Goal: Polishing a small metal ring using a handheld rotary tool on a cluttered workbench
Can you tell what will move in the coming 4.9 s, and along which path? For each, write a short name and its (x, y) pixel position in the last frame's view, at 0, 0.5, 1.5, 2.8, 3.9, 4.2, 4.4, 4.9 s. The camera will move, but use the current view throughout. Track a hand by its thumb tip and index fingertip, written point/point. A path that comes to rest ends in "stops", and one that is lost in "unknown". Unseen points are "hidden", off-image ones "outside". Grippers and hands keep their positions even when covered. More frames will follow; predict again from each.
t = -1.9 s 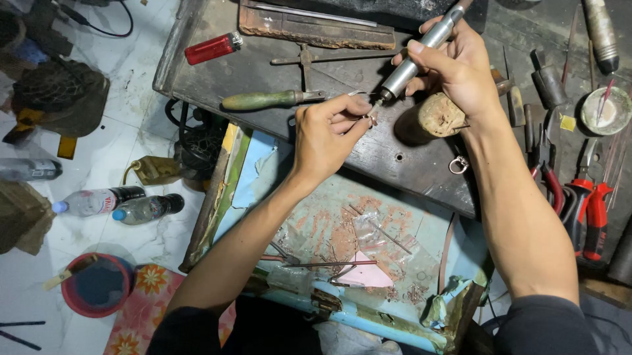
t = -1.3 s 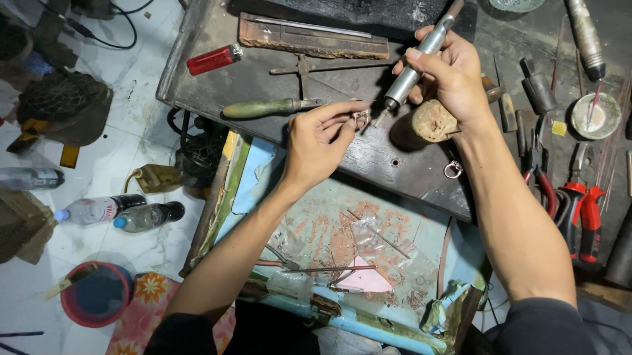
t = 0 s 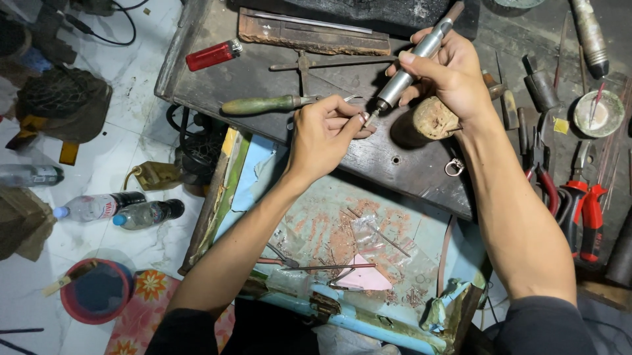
left hand: (363, 120)/(358, 123) (366, 123)/(358, 123) (364, 122)/(362, 122) (365, 120)/(361, 123) (364, 123)/(363, 122) (363, 122)/(369, 107) (366, 124)/(369, 108) (366, 125)/(365, 118)

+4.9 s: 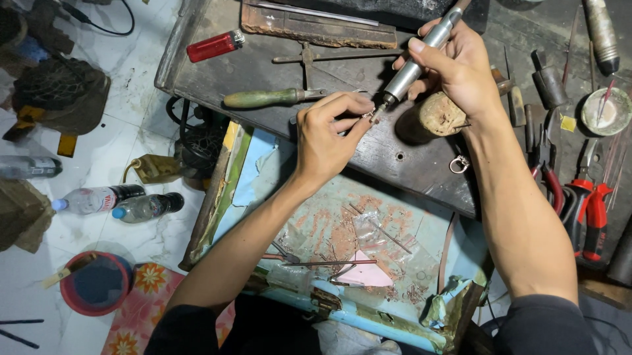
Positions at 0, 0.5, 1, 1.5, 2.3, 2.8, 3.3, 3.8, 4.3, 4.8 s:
small metal ring: (372, 117) (374, 119) (374, 119) (371, 116) (371, 117) (371, 118) (372, 121) (400, 167) (448, 137) (448, 137)
left hand: (370, 120)/(371, 112) (372, 122)/(373, 113) (371, 122)/(373, 113) (370, 121)/(375, 105) (365, 120)/(372, 111) (368, 121)/(372, 112) (375, 125)/(375, 114) (419, 174)/(422, 166) (456, 174)/(470, 162) (464, 171)/(457, 173)
right hand: (410, 45)/(423, 34) (410, 45)/(424, 36) (412, 42)/(426, 35) (418, 38)/(428, 29) (409, 58)/(418, 32) (408, 54)/(420, 31) (419, 42)/(417, 20) (425, 46)/(422, 23) (428, 45)/(423, 21) (421, 43)/(417, 19)

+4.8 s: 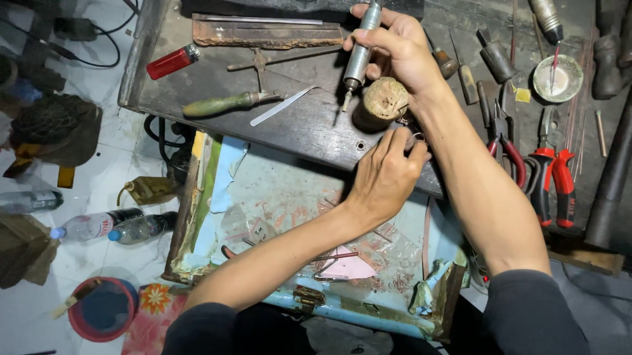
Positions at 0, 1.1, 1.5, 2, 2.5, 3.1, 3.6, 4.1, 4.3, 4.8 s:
small metal ring: (419, 139) (315, 96) stops
left hand: (420, 151)/(414, 154) (321, 109)/(310, 82) (322, 107)/(308, 84) (324, 107)/(310, 85) (325, 109)/(311, 88) (324, 108)/(309, 86) (320, 105)/(308, 86) stops
right hand: (355, 33)/(352, 12) (350, 47)/(362, 17) (347, 45)/(372, 14) (343, 48)/(369, 19) (343, 46)/(369, 22) stops

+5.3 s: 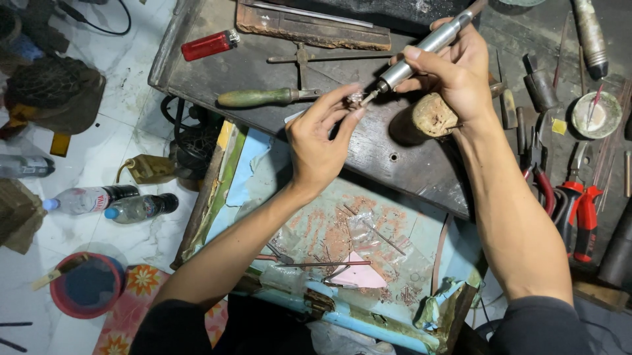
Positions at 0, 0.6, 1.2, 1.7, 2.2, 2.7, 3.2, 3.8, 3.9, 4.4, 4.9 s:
left hand: (361, 113)/(356, 87) (351, 108)/(351, 86) (363, 112)/(358, 96) (369, 118)/(361, 94) (369, 117)/(360, 94) (369, 117)/(360, 92) (368, 117)/(362, 98) stops

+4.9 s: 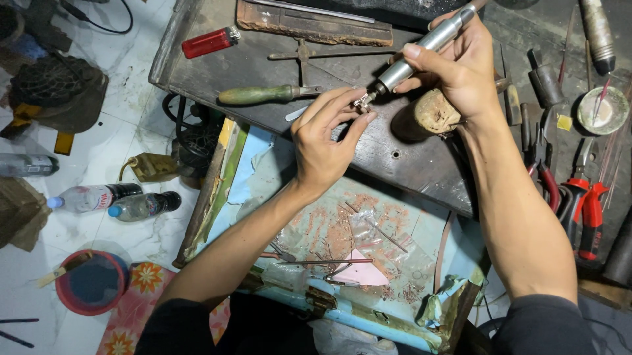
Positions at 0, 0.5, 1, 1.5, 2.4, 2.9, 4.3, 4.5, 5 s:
left hand: (372, 113)/(365, 92) (370, 113)/(363, 92) (371, 115)/(367, 98) (371, 115)/(363, 101) (367, 113)/(360, 103) (360, 111)/(356, 83) (363, 117)/(367, 90) (366, 117)/(369, 91) (370, 120)/(368, 100)
right hand: (403, 49)/(435, 31) (406, 47)/(435, 29) (408, 46)/(438, 28) (403, 54)/(441, 31) (406, 49)/(446, 28) (418, 38)/(447, 22) (411, 43)/(439, 25) stops

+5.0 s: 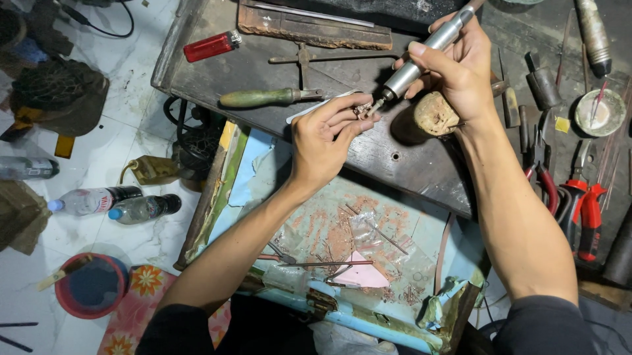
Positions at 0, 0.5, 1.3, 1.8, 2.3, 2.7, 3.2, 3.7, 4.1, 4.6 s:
left hand: (370, 122)/(368, 103) (371, 122)/(368, 103) (370, 125)/(369, 92) (375, 129)/(368, 98) stops

